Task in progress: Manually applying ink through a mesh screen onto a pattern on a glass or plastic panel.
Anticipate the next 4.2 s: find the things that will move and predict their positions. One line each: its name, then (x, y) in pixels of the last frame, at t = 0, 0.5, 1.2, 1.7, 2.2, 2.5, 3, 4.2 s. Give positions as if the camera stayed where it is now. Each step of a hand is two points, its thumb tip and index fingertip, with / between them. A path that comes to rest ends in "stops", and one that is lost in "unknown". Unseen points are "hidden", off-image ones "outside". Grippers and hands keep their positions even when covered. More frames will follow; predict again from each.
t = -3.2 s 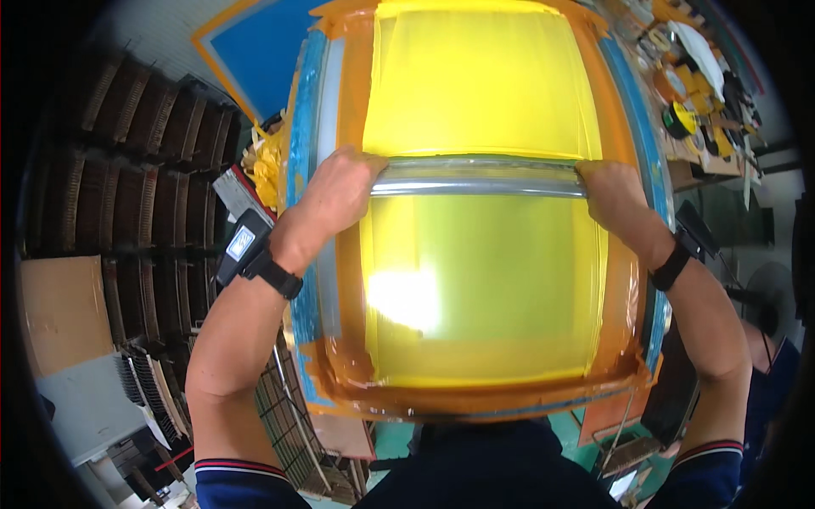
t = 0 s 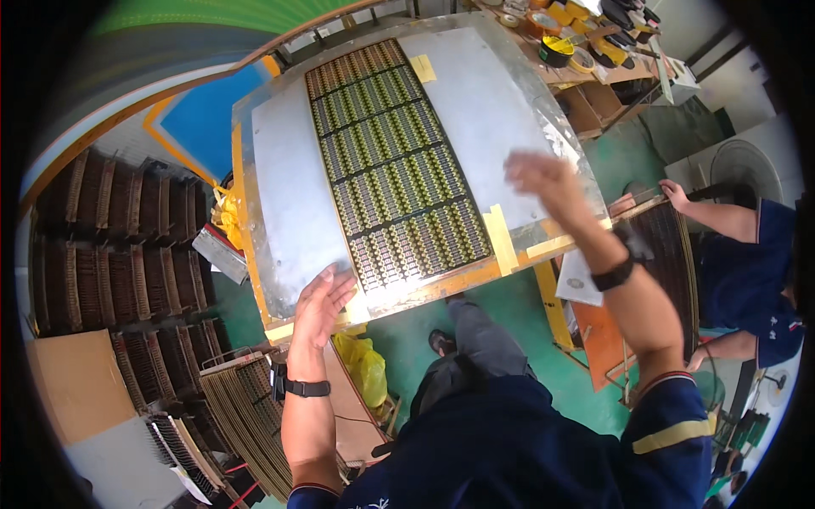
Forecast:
dark patterned panel: (392, 159) (391, 165) (312, 300) (271, 442) (303, 428) (297, 420) (317, 405) (317, 405)
left hand: (327, 276)/(336, 268) (316, 273)/(329, 263) (251, 438)/(249, 422) outside outside outside outside (324, 406)/(309, 400)
right hand: (521, 168)/(515, 156) (476, 206)/(471, 212) (332, 108)/(338, 124) (208, 362)/(182, 348) (235, 372)/(207, 372) (234, 366)/(207, 368) (253, 353)/(229, 340) (301, 369)/(317, 372)

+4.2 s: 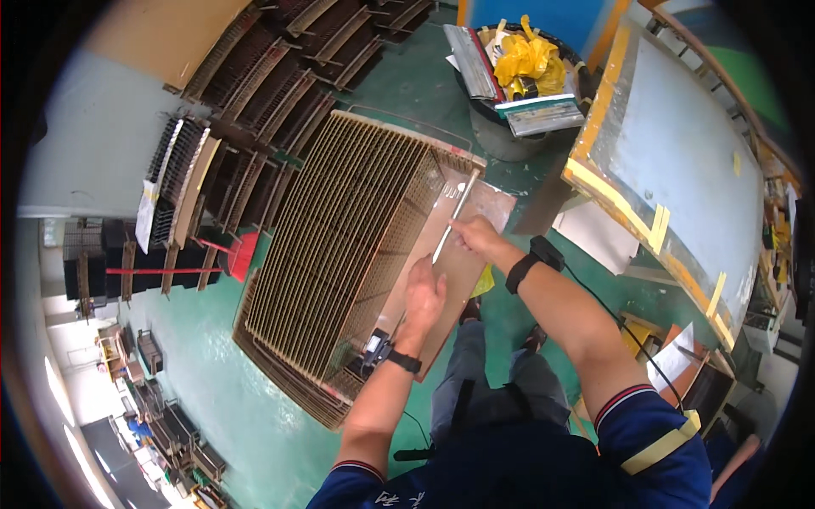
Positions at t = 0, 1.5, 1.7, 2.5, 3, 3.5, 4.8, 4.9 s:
dark patterned panel: hidden hidden hidden (692, 421) (692, 421) (695, 418) (730, 271) (731, 243)
left hand: (437, 277)/(429, 257) (452, 233)/(449, 233) (447, 237)/(445, 238) (417, 209)/(431, 206) (562, 291)/(557, 297) (619, 324)/(612, 321) (668, 274)/(670, 275) (654, 285)/(656, 280)
right hand: (448, 223)/(455, 240) (461, 220)/(454, 236) (523, 265)/(512, 278) (632, 441)/(623, 445) (680, 433)/(691, 436) (681, 435)/(679, 438) (730, 302)/(721, 300) (729, 276)/(721, 274)

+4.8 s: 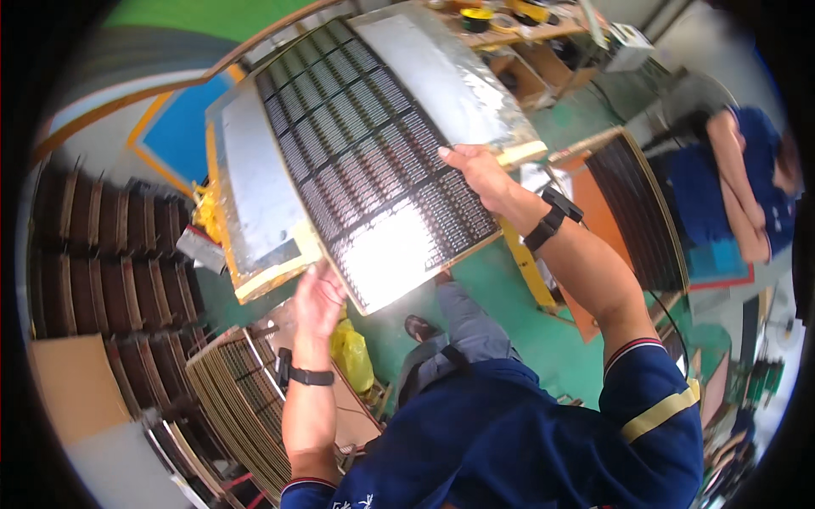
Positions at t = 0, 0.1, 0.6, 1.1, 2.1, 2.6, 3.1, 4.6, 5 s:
metal-handled squeegee: hidden hidden hidden hidden hidden hidden hidden (287, 45) (299, 26)
orange-taped mesh screen frame: (178, 25) (178, 25) (178, 25) (178, 25) (178, 25) (178, 25) outside (336, 148) (349, 146)
dark patterned panel: (372, 159) (349, 142) (332, 130) (329, 136) (333, 122) (330, 122) outside hidden hidden
left hand: (311, 268)/(331, 251) (315, 285)/(330, 268) (368, 278)/(357, 255) (361, 267)/(345, 244) unknown
right hand: (440, 151)/(435, 162) (420, 134)/(417, 144) (392, 126)/(388, 130) (400, 130)/(397, 135) (385, 144)/(390, 101) (422, 167)/(403, 123) unknown

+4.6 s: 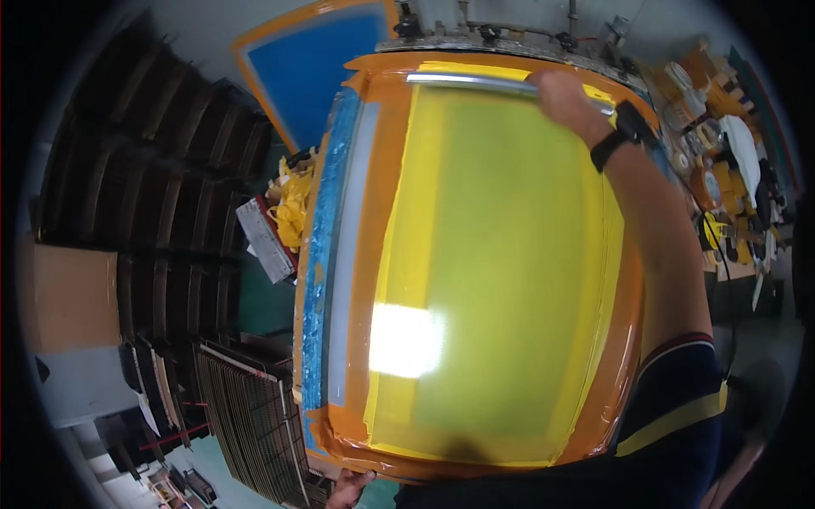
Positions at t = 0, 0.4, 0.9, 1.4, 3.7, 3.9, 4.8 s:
metal-handled squeegee: (507, 87) (539, 73) (501, 345) (456, 476) (517, 59) (489, 75) hidden
orange-taped mesh screen frame: (481, 261) (494, 258) (492, 285) (492, 264) (492, 264) (492, 264) (501, 325)
left hand: (373, 474)/(372, 465) (371, 473)/(371, 463) (373, 455)/(373, 445) (378, 479)/(375, 468) (355, 143)/(354, 97) (287, 320)/(280, 301) (305, 416)/(320, 400)
right hand: (551, 96)/(535, 82) (580, 88)/(569, 73) (549, 351)/(541, 340) (490, 480)/(484, 473) (575, 48)/(583, 28) (590, 187)/(580, 151) unknown

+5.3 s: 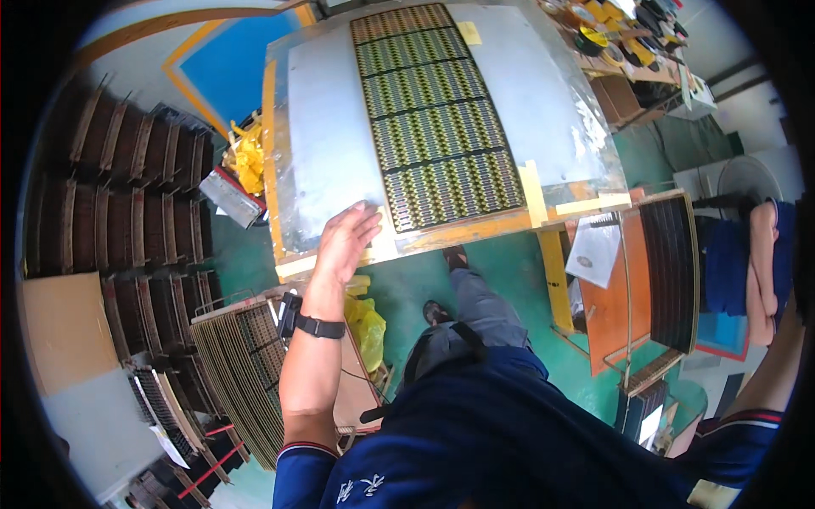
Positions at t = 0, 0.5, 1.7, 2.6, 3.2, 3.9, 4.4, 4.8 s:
dark patterned panel: (433, 117) (433, 117) (338, 227) (283, 381) (287, 378) (299, 371) stops
left hand: (358, 204)/(367, 205) (369, 197)/(376, 200) (248, 355)/(252, 334) (331, 470)/(324, 481) (335, 477)/(329, 489) (295, 472)/(277, 478) (317, 453)/(290, 459) (331, 444)/(307, 451)

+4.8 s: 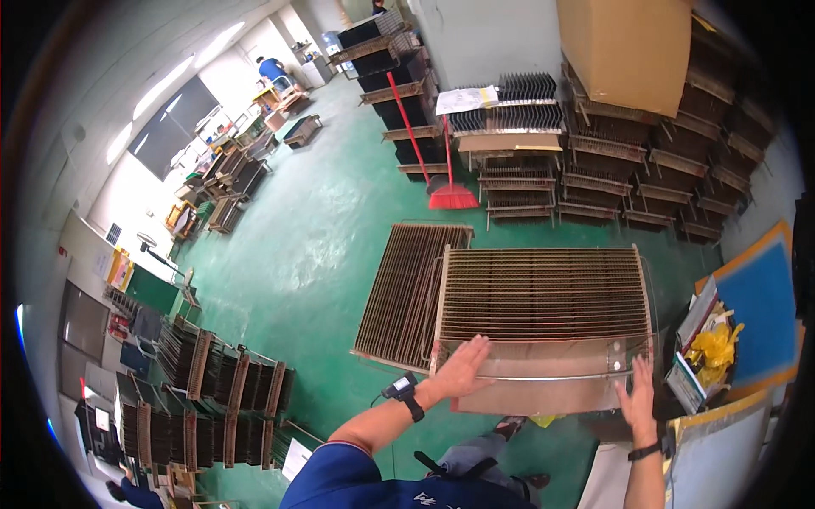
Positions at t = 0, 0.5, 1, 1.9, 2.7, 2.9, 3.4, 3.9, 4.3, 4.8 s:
left hand: (492, 380)/(488, 343) (559, 444)/(580, 431) outside outside (647, 495)/(655, 493) (646, 507)/(658, 499) outside outside stops
right hand: (620, 387)/(637, 360) outside outside unknown

